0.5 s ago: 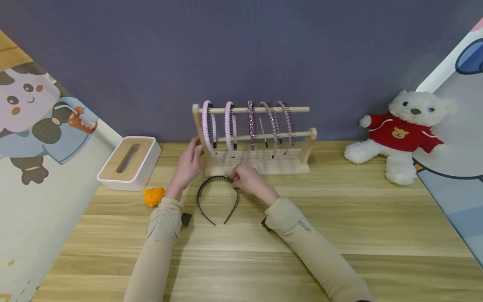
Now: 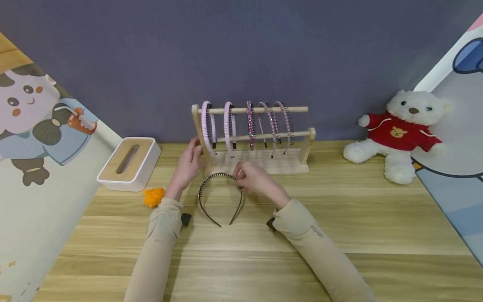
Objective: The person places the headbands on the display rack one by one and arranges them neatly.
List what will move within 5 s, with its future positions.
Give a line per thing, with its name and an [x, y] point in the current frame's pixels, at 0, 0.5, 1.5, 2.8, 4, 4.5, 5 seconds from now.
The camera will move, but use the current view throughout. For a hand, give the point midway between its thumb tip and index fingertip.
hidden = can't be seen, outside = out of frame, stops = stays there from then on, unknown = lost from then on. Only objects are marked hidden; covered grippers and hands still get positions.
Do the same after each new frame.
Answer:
black toothed headband with rhinestones: [220, 174] [226, 174] [239, 170] [259, 163] [289, 155] [301, 151] [309, 146]
right hand: [235, 183] [242, 183] [257, 180] [278, 178] [304, 176] [311, 171] [317, 166]

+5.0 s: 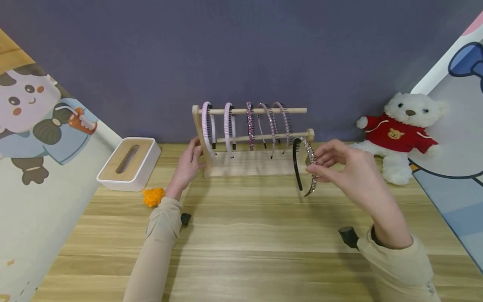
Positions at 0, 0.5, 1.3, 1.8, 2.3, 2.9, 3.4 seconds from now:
black toothed headband with rhinestones: [308, 147] [316, 143] [330, 118] [327, 103] [318, 97] [309, 90] [303, 95]
right hand: [315, 166] [322, 161] [334, 134] [331, 118] [321, 109] [313, 104] [309, 110]

